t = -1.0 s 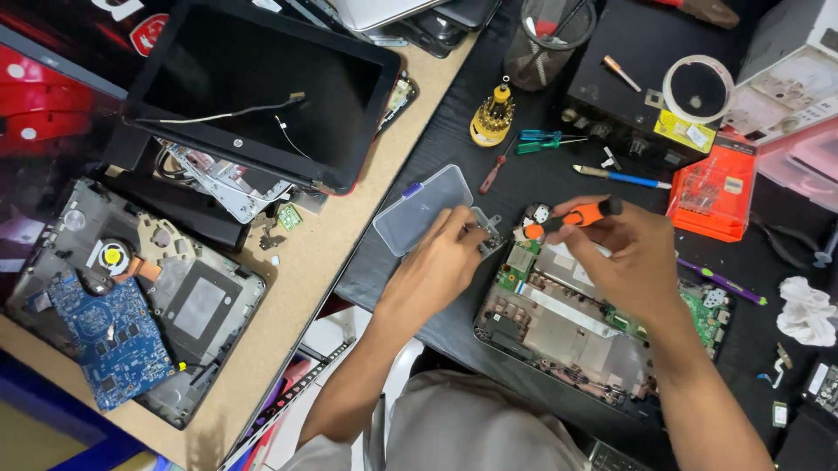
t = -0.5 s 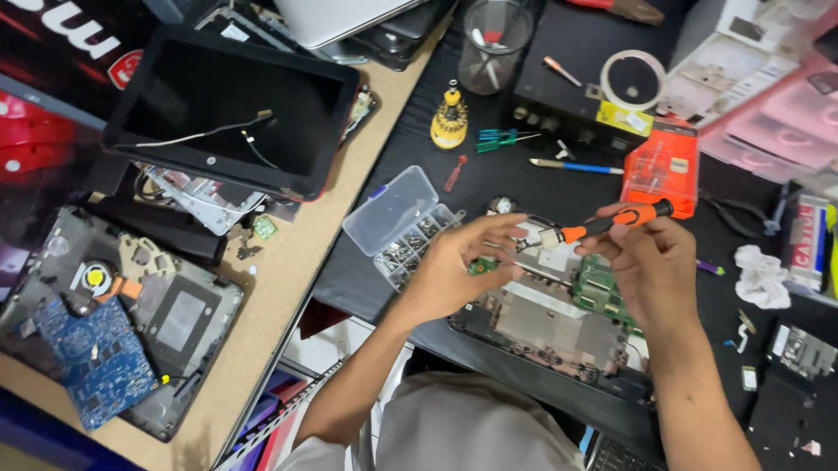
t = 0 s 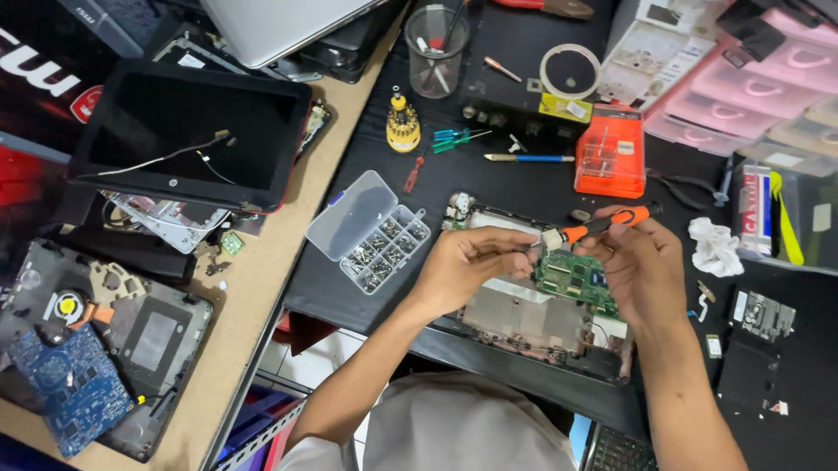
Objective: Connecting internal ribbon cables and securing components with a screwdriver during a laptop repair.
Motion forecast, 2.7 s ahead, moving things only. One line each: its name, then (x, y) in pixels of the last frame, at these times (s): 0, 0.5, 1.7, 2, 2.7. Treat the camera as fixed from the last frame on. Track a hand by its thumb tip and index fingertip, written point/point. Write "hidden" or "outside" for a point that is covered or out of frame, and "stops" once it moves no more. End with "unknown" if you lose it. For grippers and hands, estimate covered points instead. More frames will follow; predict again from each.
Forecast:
orange and black screwdriver: (597, 226) (615, 231) (626, 234) (619, 235) (569, 225)
small metal screw: (533, 246) (554, 244) (555, 250) (549, 251) (496, 248)
left hand: (526, 261)/(535, 242) (541, 264)/(550, 246) (535, 258)/(554, 243) (526, 252)/(547, 239) (490, 250)/(511, 235)
right hand: (611, 226)/(596, 218) (632, 230)/(619, 224) (647, 237)/(631, 227) (639, 236)/(627, 227) (585, 224)/(576, 214)

